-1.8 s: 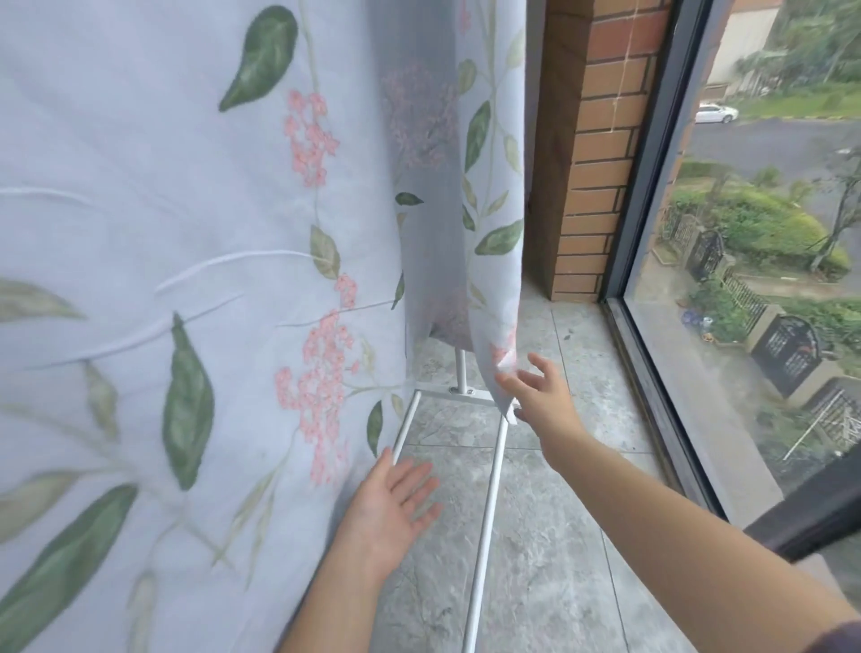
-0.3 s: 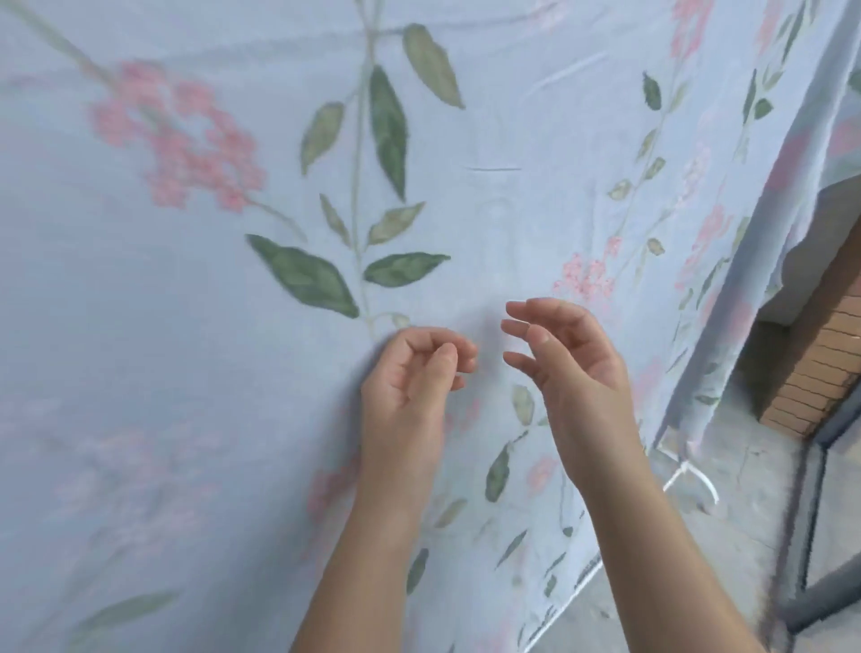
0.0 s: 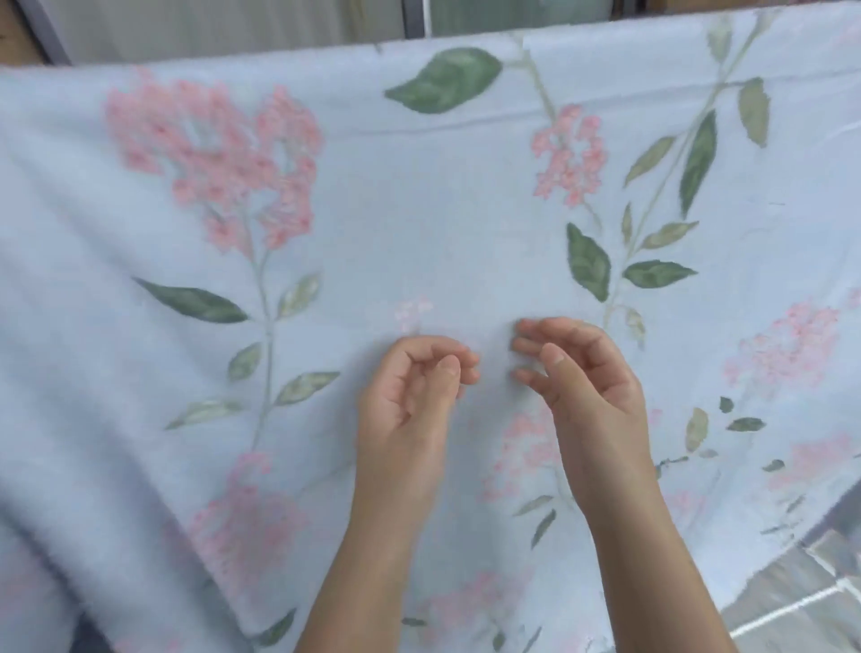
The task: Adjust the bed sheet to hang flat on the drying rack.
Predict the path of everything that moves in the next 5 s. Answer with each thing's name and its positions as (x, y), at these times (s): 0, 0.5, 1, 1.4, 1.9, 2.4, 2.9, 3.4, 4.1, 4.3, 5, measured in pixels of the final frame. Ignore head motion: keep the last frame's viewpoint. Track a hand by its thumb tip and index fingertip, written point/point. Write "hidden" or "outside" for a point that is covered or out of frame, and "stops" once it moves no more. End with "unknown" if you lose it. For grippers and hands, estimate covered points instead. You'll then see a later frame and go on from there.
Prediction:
floral bed sheet: (444, 296) (444, 296) (419, 333) (394, 387) (347, 557) outside outside (360, 561) (252, 387) (264, 388) outside
left hand: (455, 364)/(470, 360) outside outside outside outside unknown
right hand: (537, 352)/(536, 333) (197, 415)/(184, 385) outside/(28, 424) (5, 470)/(31, 452) outside unknown

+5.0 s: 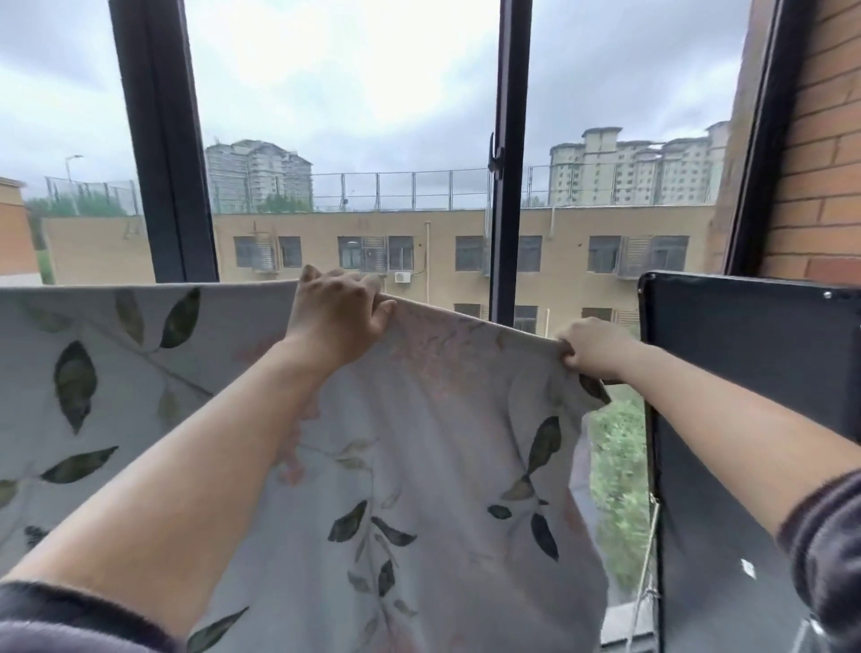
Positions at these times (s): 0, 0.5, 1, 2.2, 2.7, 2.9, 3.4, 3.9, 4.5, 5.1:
floral bed sheet: (309, 471) (318, 469) (339, 450) (52, 540) (52, 540) (52, 540) (97, 528) (175, 483) (211, 471) (201, 499)
left hand: (392, 296)/(371, 300) (395, 299)/(376, 301) (400, 276)/(390, 285) outside/(141, 642) outside outside outside (107, 460)/(137, 410) (95, 564)/(116, 553) outside
right hand: (569, 353)/(568, 357) (614, 328)/(603, 329) (618, 281)/(621, 292) (287, 629)/(266, 619) outside outside (74, 487)/(92, 417) (239, 431)/(249, 382) (311, 599)/(339, 584) (64, 541)/(79, 554)

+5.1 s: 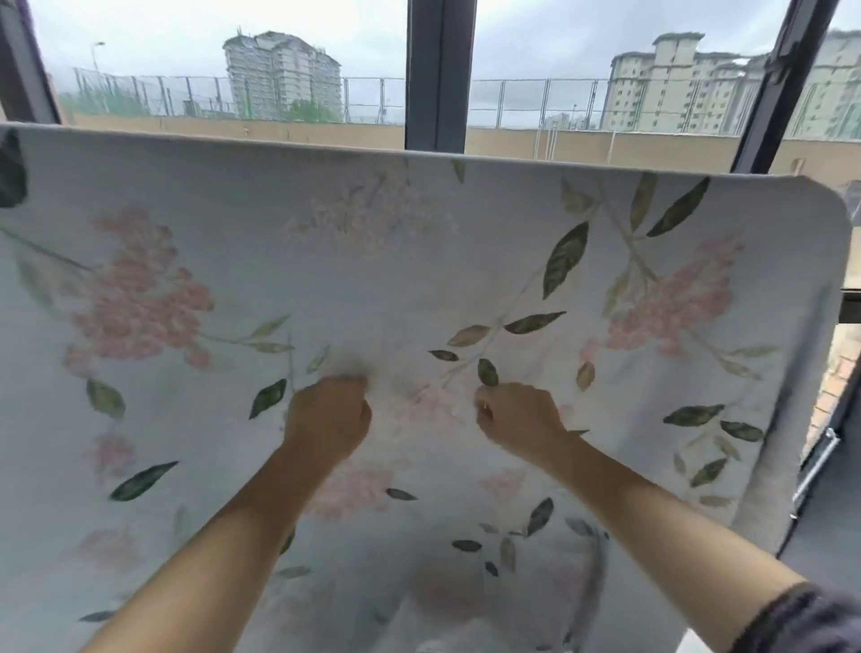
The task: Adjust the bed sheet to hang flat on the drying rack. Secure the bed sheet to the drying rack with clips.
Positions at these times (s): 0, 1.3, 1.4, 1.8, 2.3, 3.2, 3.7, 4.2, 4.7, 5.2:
floral bed sheet: (390, 390) (336, 408) (336, 405) (307, 400) (285, 398) (285, 389) (257, 406) (232, 412) (233, 423) (140, 431)
left hand: (361, 394)/(359, 390) (140, 409)/(166, 352) (135, 459)/(150, 449) (59, 410)/(79, 352) outside outside outside outside outside outside
right hand: (484, 403)/(490, 415) (270, 422)/(264, 374) (273, 468)/(280, 471) (204, 394)/(193, 354) (71, 486)/(103, 467) outside outside outside outside outside

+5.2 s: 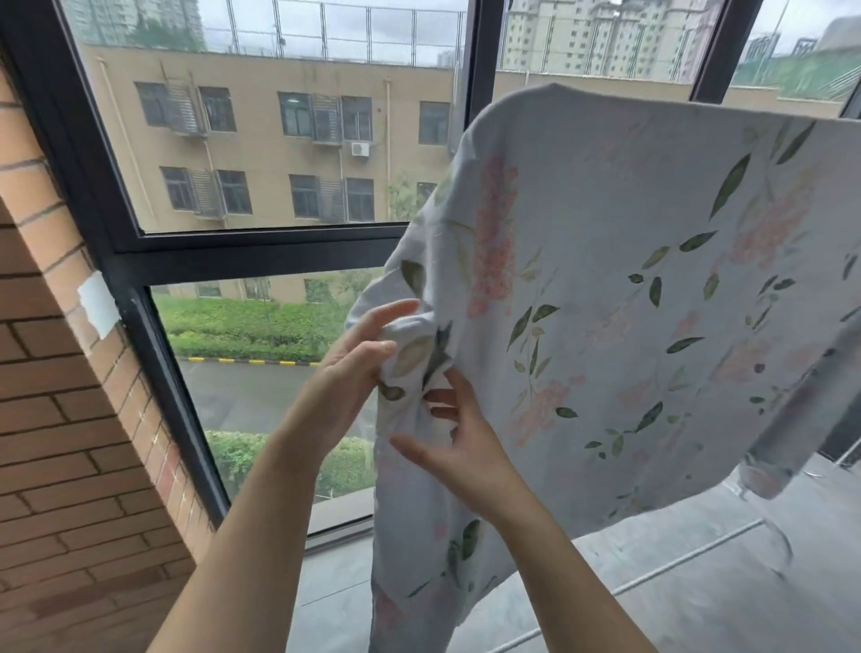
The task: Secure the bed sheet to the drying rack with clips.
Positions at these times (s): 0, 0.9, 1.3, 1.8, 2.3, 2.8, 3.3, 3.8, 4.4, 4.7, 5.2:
floral bed sheet: (619, 323) (635, 323) (641, 332) (639, 332) (653, 329) (650, 317) (649, 308) (650, 307) (641, 314) (626, 325) (593, 337)
large light blue clip: hidden (422, 348) (411, 325) (466, 307) (539, 325) (535, 327) (533, 334) (534, 337) (518, 326) (490, 322) (434, 347)
large light blue clip: hidden (446, 415) (446, 415) (446, 415) (446, 415) (452, 417) (436, 413) (441, 405) (418, 381) (364, 370) (200, 315)
left hand: (402, 352)/(423, 306) (438, 360)/(385, 304) (391, 335)/(371, 291) (430, 343)/(414, 303) (449, 371)/(447, 369) (451, 442)/(430, 412) (403, 433)/(418, 435) (454, 435)/(424, 410) (415, 415)/(401, 384) (358, 400)/(345, 371) (215, 350)/(180, 327)
right hand: (391, 431)/(431, 363) (539, 322)/(523, 341) (540, 272)/(522, 279) (501, 341)/(493, 312) (545, 338)/(535, 314) (535, 337)/(532, 317) (537, 346)/(531, 322) (534, 350)/(530, 330) (520, 337)/(516, 314) (489, 337)/(487, 311) (438, 319)/(420, 328)

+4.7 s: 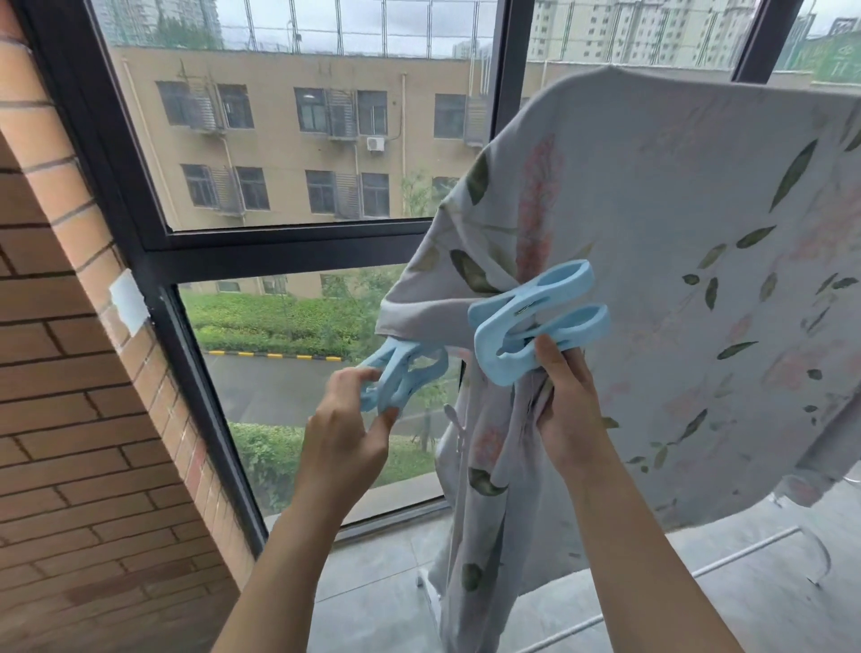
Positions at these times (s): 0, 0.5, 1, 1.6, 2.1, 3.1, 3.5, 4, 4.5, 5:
floral bed sheet: (659, 323) (624, 335) (640, 336) stops
large light blue clip: (535, 324) (476, 350) (393, 346) (421, 385) (549, 345) (732, 33) (690, 23) (647, 52) stops
large light blue clip: (401, 374) (234, 318) (232, 304) (334, 257) (608, 189) outside outside outside outside outside
left hand: (393, 405)/(379, 374) (247, 353)/(212, 329) (246, 328)/(230, 316) (314, 294)/(369, 291) (530, 255)/(553, 244) outside (564, 15)/(495, 3) (583, 16)/(505, 4) outside outside/(710, 196)
right hand: (536, 341)/(530, 313) (478, 321)/(459, 330) (394, 311)/(378, 322) (423, 359)/(416, 351) (602, 335)/(559, 343) outside outside outside outside (777, 191)/(742, 210)

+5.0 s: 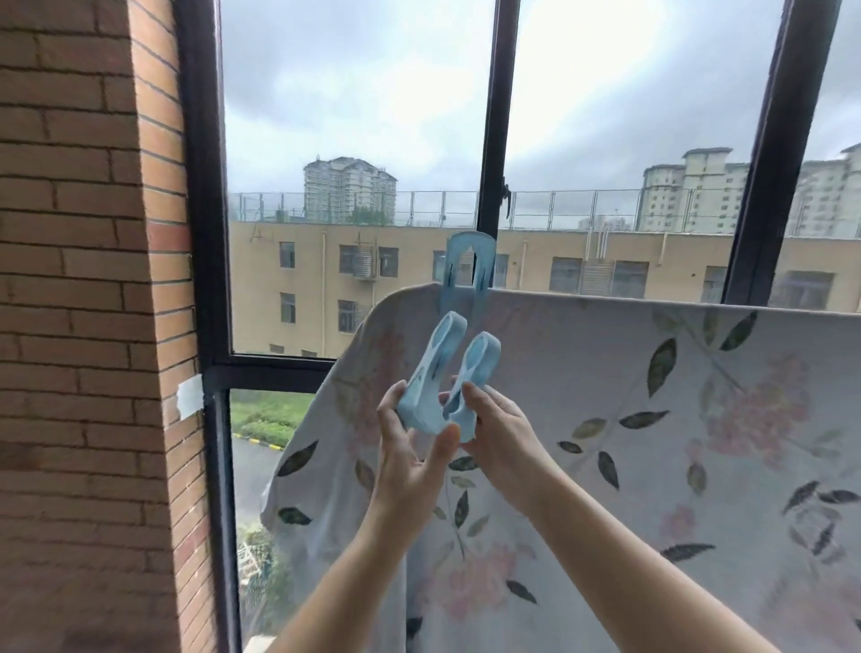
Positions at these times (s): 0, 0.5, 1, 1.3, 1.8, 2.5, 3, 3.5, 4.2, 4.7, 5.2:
floral bed sheet: (619, 471) (543, 487) (433, 472) (411, 461) (441, 453) (634, 481) stops
large light blue clip: (448, 378) (344, 432) (309, 415) (295, 390) (298, 375) (479, 576) outside outside outside outside outside
left hand: (461, 426)/(411, 380) (261, 470)/(247, 478) (180, 340)/(203, 341) (164, 328)/(169, 327) (166, 323)/(176, 310) (456, 542)/(459, 518) outside (857, 612)/(828, 580) outside outside outside
right hand: (461, 383)/(442, 392) (348, 430)/(335, 429) (311, 416)/(300, 415) (295, 394)/(286, 391) (299, 373)/(288, 374) (488, 567)/(481, 559) outside outside outside outside outside

